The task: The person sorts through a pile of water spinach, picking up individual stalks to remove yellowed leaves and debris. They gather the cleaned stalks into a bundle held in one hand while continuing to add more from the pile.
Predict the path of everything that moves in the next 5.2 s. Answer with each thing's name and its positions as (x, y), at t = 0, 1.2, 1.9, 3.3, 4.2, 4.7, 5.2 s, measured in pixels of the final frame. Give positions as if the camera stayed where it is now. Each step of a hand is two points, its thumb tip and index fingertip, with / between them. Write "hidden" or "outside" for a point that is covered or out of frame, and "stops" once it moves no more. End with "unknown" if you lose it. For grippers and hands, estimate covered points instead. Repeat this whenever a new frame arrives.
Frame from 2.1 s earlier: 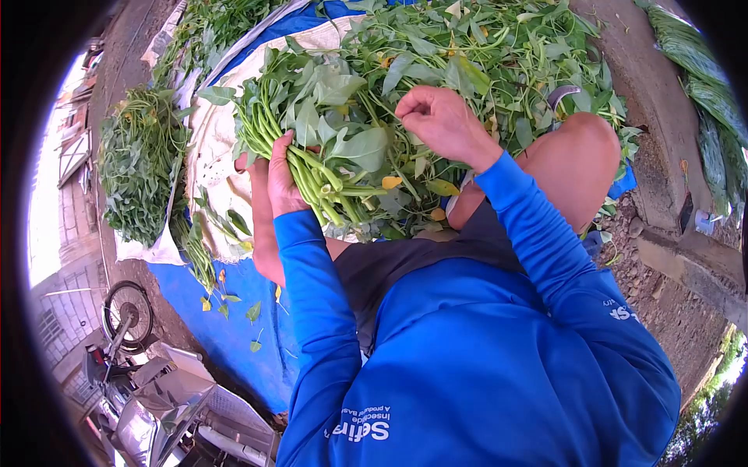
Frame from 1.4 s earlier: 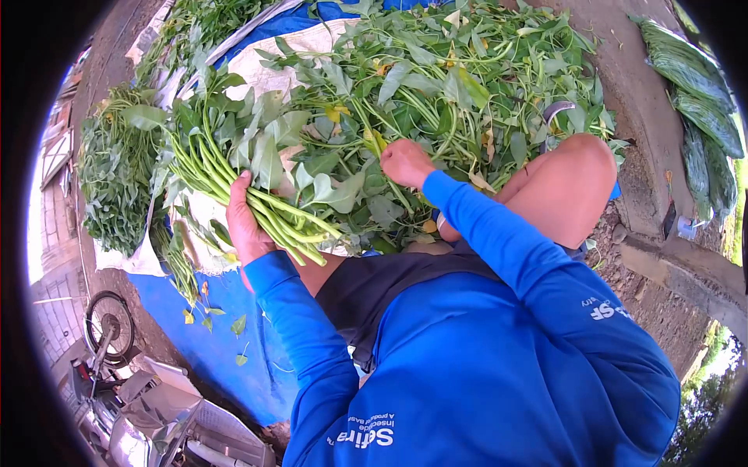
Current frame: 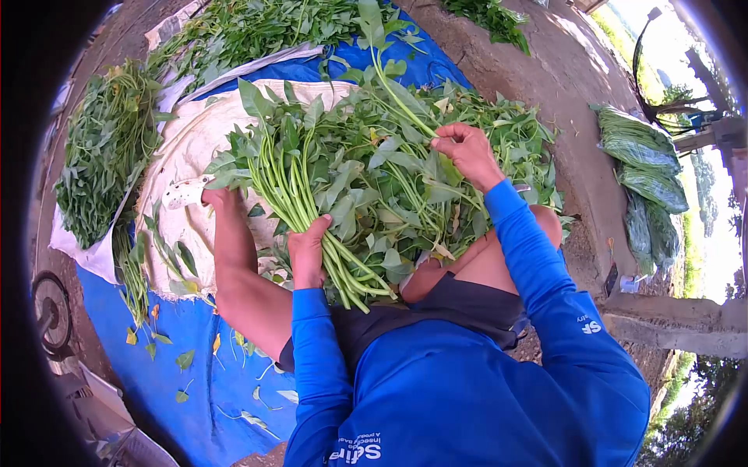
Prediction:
bundle of water spinach: (292, 198) (321, 220) (292, 204) (312, 223) (314, 216) (317, 213) (319, 210)
water spinach stalk: (392, 93) (335, 212) hidden hidden hidden hidden hidden
water spinach stalk: hidden hidden (402, 133) (326, 214) hidden hidden hidden
left hand: (326, 220)/(323, 217) (347, 226)/(352, 226) (320, 219)/(323, 219) (344, 232)/(342, 231) (330, 223)/(330, 220) (336, 224)/(337, 221) (339, 223)/(337, 222)
right hand: (434, 140)/(436, 132) (350, 237)/(352, 219) (417, 152)/(415, 148) (337, 197)/(340, 199) (326, 193)/(330, 192) (332, 188)/(335, 183) (335, 185)/(337, 183)

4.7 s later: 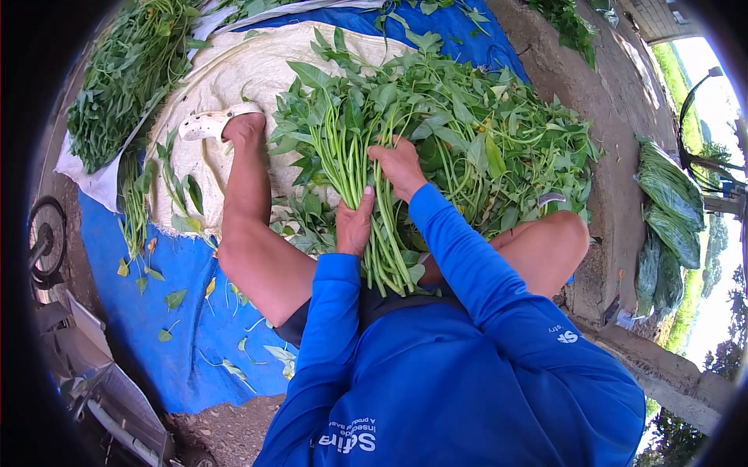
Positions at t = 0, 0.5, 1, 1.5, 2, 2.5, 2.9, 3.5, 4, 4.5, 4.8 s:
bundle of water spinach: (351, 173) (353, 171) (363, 167) (342, 172) (341, 168) (315, 157) (322, 152) (342, 160) (348, 172) (338, 161) (339, 168)
water spinach stalk: hidden hidden hidden hidden hidden (456, 126) (500, 81) (382, 135) (365, 178) hidden hidden
curved water spinach stalk with yellow leaf: hidden hidden hidden hidden hidden hidden hidden (510, 164) (510, 164) (517, 143) (543, 82)
left hand: (370, 189)/(369, 186) (373, 189)/(369, 186) (388, 198)/(373, 190) (375, 197)/(369, 190) (368, 192)/(363, 188) (349, 181)/(341, 177) (353, 185)/(346, 181) (374, 183)/(372, 179) (380, 200)/(377, 198) (366, 185)/(365, 186) (371, 186)/(373, 191)
right hand: (373, 150)/(377, 145) (377, 147)/(378, 145) (375, 138)/(386, 140) (380, 173)/(388, 164) (394, 200)/(390, 195) (466, 147)/(474, 138) (517, 123)/(509, 117) (405, 173)/(409, 163) (381, 225)/(379, 217) (517, 163)/(521, 164) (560, 103)/(548, 101)

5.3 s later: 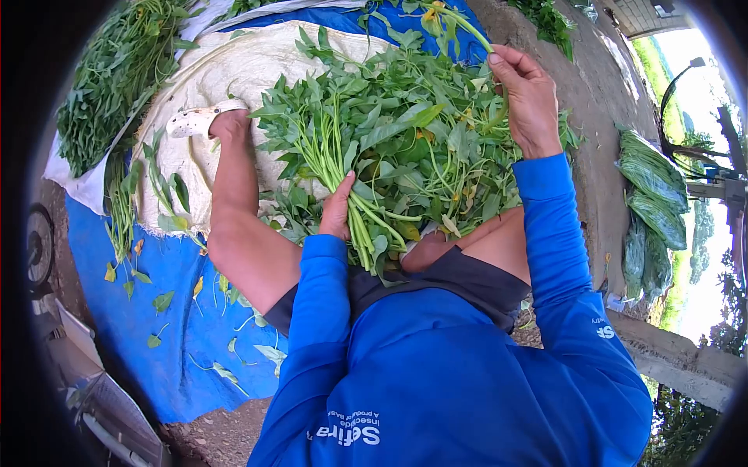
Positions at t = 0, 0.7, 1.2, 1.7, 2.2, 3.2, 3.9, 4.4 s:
bundle of water spinach: (325, 161) (332, 164) (298, 138) (304, 141) (312, 152) (331, 153) (332, 136) (340, 127)
curved water spinach stalk with yellow leaf: (482, 41) (348, 173) hidden hidden hidden hidden hidden hidden
water spinach stalk: hidden hidden (434, 144) (506, 117) (472, 100) (357, 147) hidden hidden
left hand: (352, 173)/(359, 179) (363, 184)/(364, 190) (330, 160)/(332, 167) (338, 163)/(339, 170) (347, 172)/(347, 178) (365, 184)/(359, 173) (363, 185)/(359, 173) (365, 188)/(366, 176)
right hand: (489, 58)/(487, 52) (362, 205)/(364, 203) (432, 163)/(438, 162) (546, 137)/(530, 135) (495, 139)/(483, 134) (372, 157)/(381, 160) (415, 81)/(420, 79) (438, 61)/(433, 57)

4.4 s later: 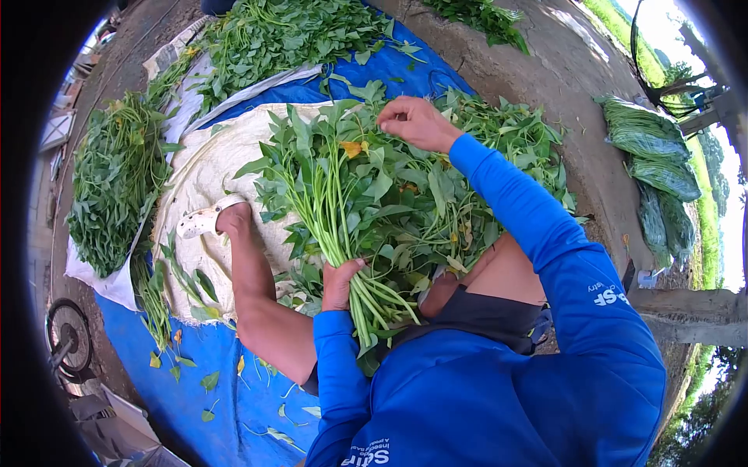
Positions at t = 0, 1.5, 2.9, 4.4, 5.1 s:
bundle of water spinach: (321, 212) (317, 216) (293, 227) (307, 224) (308, 230)
left hand: (358, 262)/(357, 249) (350, 246)/(352, 239) (331, 242)/(329, 240) (345, 243)/(339, 236) (338, 250)/(344, 246)
right hand: (386, 125)/(381, 122) (397, 238)/(407, 237) (424, 165)/(424, 153) (418, 320)/(424, 319) (392, 271)/(387, 267)

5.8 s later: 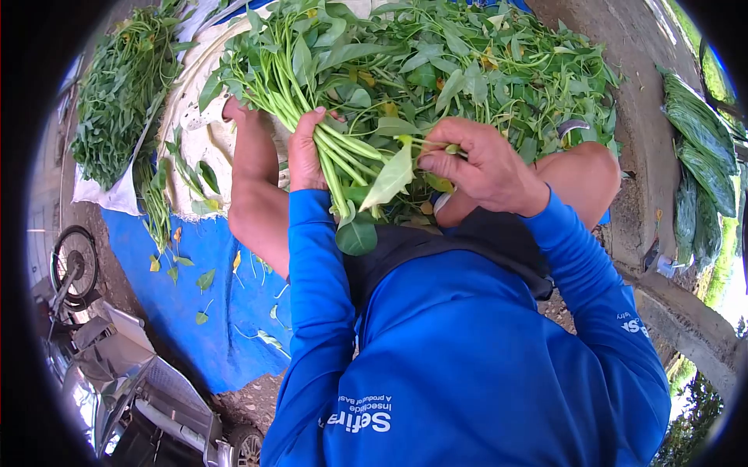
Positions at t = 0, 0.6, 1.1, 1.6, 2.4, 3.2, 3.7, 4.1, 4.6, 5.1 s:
bundle of water spinach: (292, 99) (296, 72) (279, 95) (286, 92) (308, 105) (337, 113) (316, 111) (311, 103) (316, 91) (316, 97)
water spinach stalk: hidden hidden (487, 106) (527, 15) (477, 37) (370, 114) hidden hidden hidden hidden
water spinach stalk: hidden hidden hidden hidden hidden hidden hidden (483, 92) (487, 84) (501, 40)
left hand: (318, 108)/(327, 111) (316, 98)/(310, 90) (294, 113)/(302, 113) (311, 118)/(320, 120) (338, 131)/(342, 131) (370, 126)/(378, 124) (353, 125)/(358, 129) (347, 121)/(350, 122) (344, 107)/(355, 113) (346, 116)/(354, 121)
right hand: (426, 162)/(430, 152) (409, 179)/(400, 167) (487, 123)/(492, 124) (552, 50)/(545, 43) (496, 55)/(482, 52) (389, 134)/(392, 130) (415, 180)/(416, 178) (419, 180)/(425, 184) (490, 109)/(500, 110) (511, 53)/(502, 49)

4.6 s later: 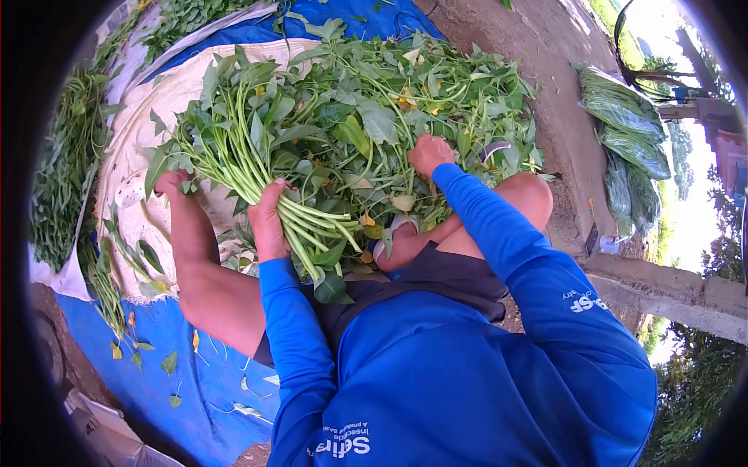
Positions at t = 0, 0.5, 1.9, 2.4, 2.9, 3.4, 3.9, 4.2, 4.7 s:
bundle of water spinach: (245, 166) (246, 172) (266, 187) (255, 169) (204, 187) (96, 168) (178, 169) (171, 187) (183, 178)
water spinach stalk: (409, 131) (425, 95) (276, 199) hidden hidden hidden hidden hidden hidden
thin stem scrap: hidden hidden hidden hidden (406, 327) (597, 118) hidden hidden hidden
water spinach stalk: hidden hidden hidden hidden hidden hidden (377, 124) (383, 88) outside
left hand: (275, 180)/(286, 183) (279, 189)/(287, 192) (299, 200)/(303, 201) (286, 210)/(288, 191) (252, 236)/(264, 202) (121, 187)/(135, 183) (207, 186)/(215, 191) (198, 192)/(210, 196) (216, 182)/(225, 182)
right hand: (413, 151)/(423, 150) (433, 100)/(423, 96) (309, 206)/(309, 198) (348, 123)/(332, 104) (412, 333)/(411, 317) (591, 121)/(601, 103) (378, 140)/(384, 138) (384, 100)/(394, 106) (509, 39)/(497, 43)

